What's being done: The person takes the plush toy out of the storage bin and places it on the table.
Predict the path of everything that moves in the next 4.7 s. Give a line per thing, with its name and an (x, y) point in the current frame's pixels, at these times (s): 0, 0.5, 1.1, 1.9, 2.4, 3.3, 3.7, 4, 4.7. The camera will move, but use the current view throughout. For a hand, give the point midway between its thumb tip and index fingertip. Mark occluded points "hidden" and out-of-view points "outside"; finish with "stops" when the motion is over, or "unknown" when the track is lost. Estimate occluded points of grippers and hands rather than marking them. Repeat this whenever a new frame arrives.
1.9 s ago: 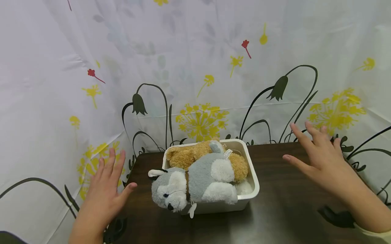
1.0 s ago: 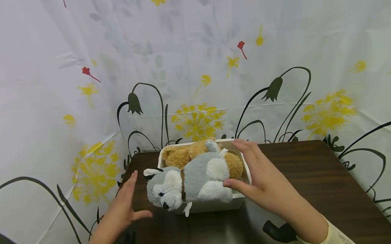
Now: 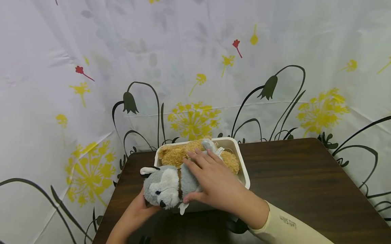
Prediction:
gray and white plush husky: (185, 180) (186, 179) (206, 149) (324, 107) (336, 127) (322, 140) (319, 137) stops
right hand: (176, 179) (187, 179) (214, 155) (305, 117) (328, 132) (320, 149) (314, 145) (313, 145) (323, 136)

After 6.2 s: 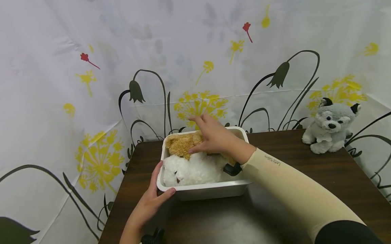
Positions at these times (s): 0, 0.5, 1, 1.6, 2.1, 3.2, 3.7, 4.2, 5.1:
large golden teddy bear: (194, 144) (200, 145) (200, 142) (233, 110) (283, 106) hidden hidden (361, 162) (360, 164)
right hand: (181, 134) (193, 144) (194, 140) (229, 111) (277, 111) unknown

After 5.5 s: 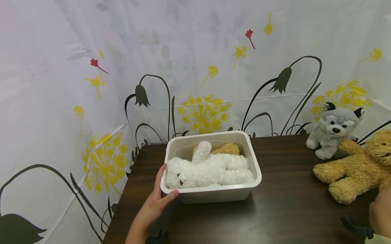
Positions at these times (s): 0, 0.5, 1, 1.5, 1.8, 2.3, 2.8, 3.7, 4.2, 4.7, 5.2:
white teddy bear: (206, 169) (206, 169) (206, 169) (206, 169) (206, 169) (200, 171) (200, 171) (205, 144) (229, 112) (260, 97) (271, 113)

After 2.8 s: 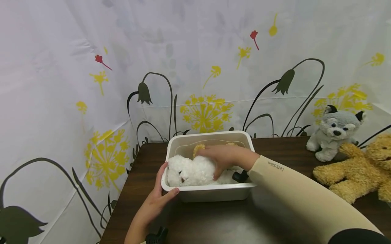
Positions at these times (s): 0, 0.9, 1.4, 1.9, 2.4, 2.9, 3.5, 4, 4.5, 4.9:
white teddy bear: (202, 169) (208, 142) (233, 111) (263, 97) (274, 113) (280, 126) (278, 133) stops
right hand: (197, 168) (208, 134) (234, 109) (262, 97) (270, 110) (276, 121) (274, 131) (274, 131) (279, 128) (281, 125)

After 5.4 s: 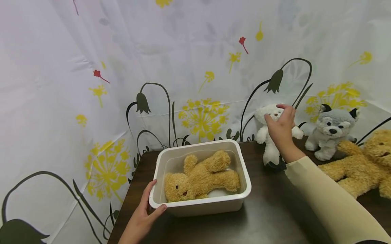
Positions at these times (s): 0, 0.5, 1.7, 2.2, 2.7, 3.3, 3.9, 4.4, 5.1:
small golden teddy bear: (200, 178) (200, 178) (182, 194) (183, 194) (170, 185) (223, 92) (233, 124) (233, 133) (233, 139)
white plastic storage bin: (200, 180) (192, 185) (184, 188) (184, 189) (184, 189) (181, 189) (179, 190) (178, 190) (173, 184)
left hand: (156, 189) (146, 196) (139, 203) (138, 202) (138, 203) (135, 204) (132, 207) (132, 208) (129, 201)
right hand: (262, 111) (203, 107) (177, 185) (179, 186) (166, 170) (221, 96) (232, 120) (229, 132) (240, 131)

